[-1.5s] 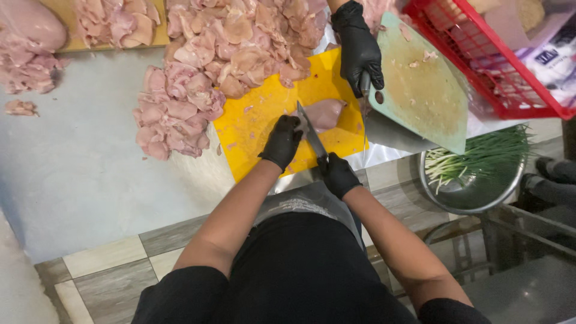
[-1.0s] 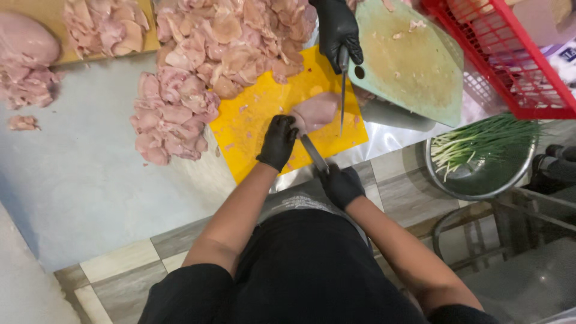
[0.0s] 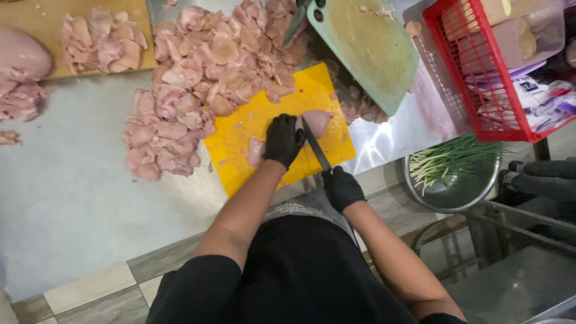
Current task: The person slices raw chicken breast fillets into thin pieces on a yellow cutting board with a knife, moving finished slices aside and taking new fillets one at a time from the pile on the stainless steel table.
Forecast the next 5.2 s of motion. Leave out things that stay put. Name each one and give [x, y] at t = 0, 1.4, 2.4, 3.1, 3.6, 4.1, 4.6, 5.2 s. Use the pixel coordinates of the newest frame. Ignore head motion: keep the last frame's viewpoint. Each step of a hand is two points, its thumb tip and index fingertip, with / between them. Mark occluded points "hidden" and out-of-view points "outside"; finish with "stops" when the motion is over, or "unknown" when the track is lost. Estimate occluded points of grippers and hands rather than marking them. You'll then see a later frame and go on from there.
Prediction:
dark-bladed kitchen knife: [318, 151] [321, 181] [315, 138] [294, 145] [324, 137] [325, 144] [314, 123] [309, 132]
thin raw chicken slice: [256, 152] [256, 152] [241, 130] [216, 122] [197, 115] hidden hidden hidden
thin raw chicken slice: hidden [296, 133] [278, 120] [272, 136] [213, 118] hidden hidden hidden
left hand: [303, 130]/[296, 121] [306, 135]/[294, 120] [281, 129]/[273, 107] [270, 146]/[267, 138] [224, 128]/[212, 117] [310, 115]/[303, 114] [308, 118]/[302, 119] [306, 126]/[300, 123]
right hand: [323, 174]/[331, 176] [332, 202]/[339, 194] [324, 165]/[330, 154] [303, 164]/[311, 160] [324, 160]/[329, 158] [327, 170]/[334, 174] [312, 144]/[319, 148] [305, 156]/[307, 144]

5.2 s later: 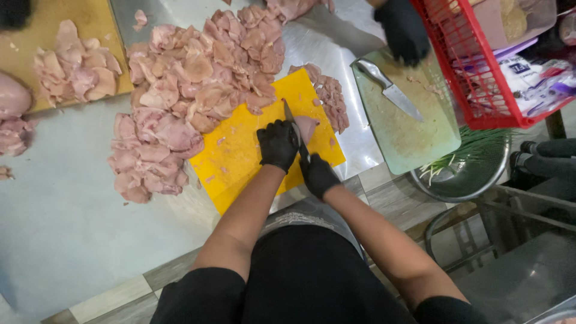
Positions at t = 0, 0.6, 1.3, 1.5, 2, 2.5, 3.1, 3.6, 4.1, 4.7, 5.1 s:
dark-bladed kitchen knife: [298, 136] [322, 188] [316, 148] [319, 145] [317, 150] [304, 128] [303, 143] [331, 189] [325, 142] [309, 127] [319, 153]
raw chicken breast fillet: [301, 131] [299, 133] [299, 133] [302, 130] [308, 131] [310, 132] [308, 135] [308, 133] [309, 132] [313, 132] [314, 137]
thin pink chicken slice: hidden [284, 137] [239, 118] stops
left hand: [295, 130]/[289, 127] [279, 123]/[275, 117] [258, 124]/[254, 116] [296, 123]/[294, 119] [299, 128]/[295, 121] [304, 130]/[296, 127] [299, 133]/[293, 130] [306, 134]/[300, 117] [306, 122]/[301, 117] [308, 126]/[302, 123] [309, 132]/[302, 128]
right hand: [296, 160]/[298, 148] [337, 207]/[337, 189] [324, 172]/[333, 173] [326, 170]/[334, 174] [323, 178]/[334, 177] [309, 155]/[316, 152] [305, 163]/[312, 162] [350, 210]/[351, 201] [330, 166]/[339, 168] [312, 156]/[316, 150] [322, 180]/[332, 179]

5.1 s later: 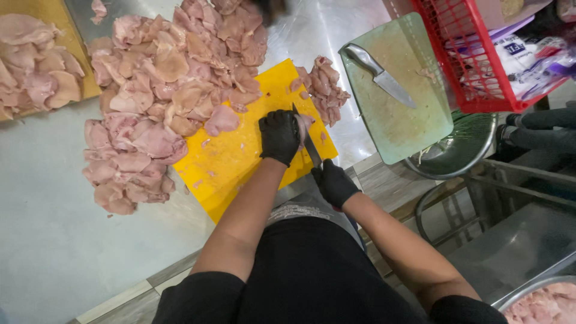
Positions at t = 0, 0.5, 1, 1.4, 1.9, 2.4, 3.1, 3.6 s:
dark-bladed kitchen knife: [309, 142] [302, 138] [311, 138] [305, 122] [306, 133] [306, 150] [310, 169] [325, 171]
raw chicken breast fillet: [302, 127] [304, 130] [304, 130] [299, 112] [304, 125] [304, 129] [301, 126] [305, 123]
small raw chicken slice: hidden hidden hidden hidden hidden hidden [293, 127] [276, 112]
left hand: [296, 121]/[289, 117] [295, 118]/[288, 115] [282, 116]/[281, 117] [297, 132]/[295, 131] [305, 121]/[295, 121] [302, 122]/[292, 123] [304, 128]/[289, 123] [281, 111]/[276, 110]
right hand: [313, 170]/[323, 169] [302, 168]/[311, 165] [313, 159]/[321, 153] [303, 143]/[309, 148] [306, 157]/[317, 157] [304, 174]/[316, 175] [321, 204]/[325, 184] [337, 197]/[340, 192]

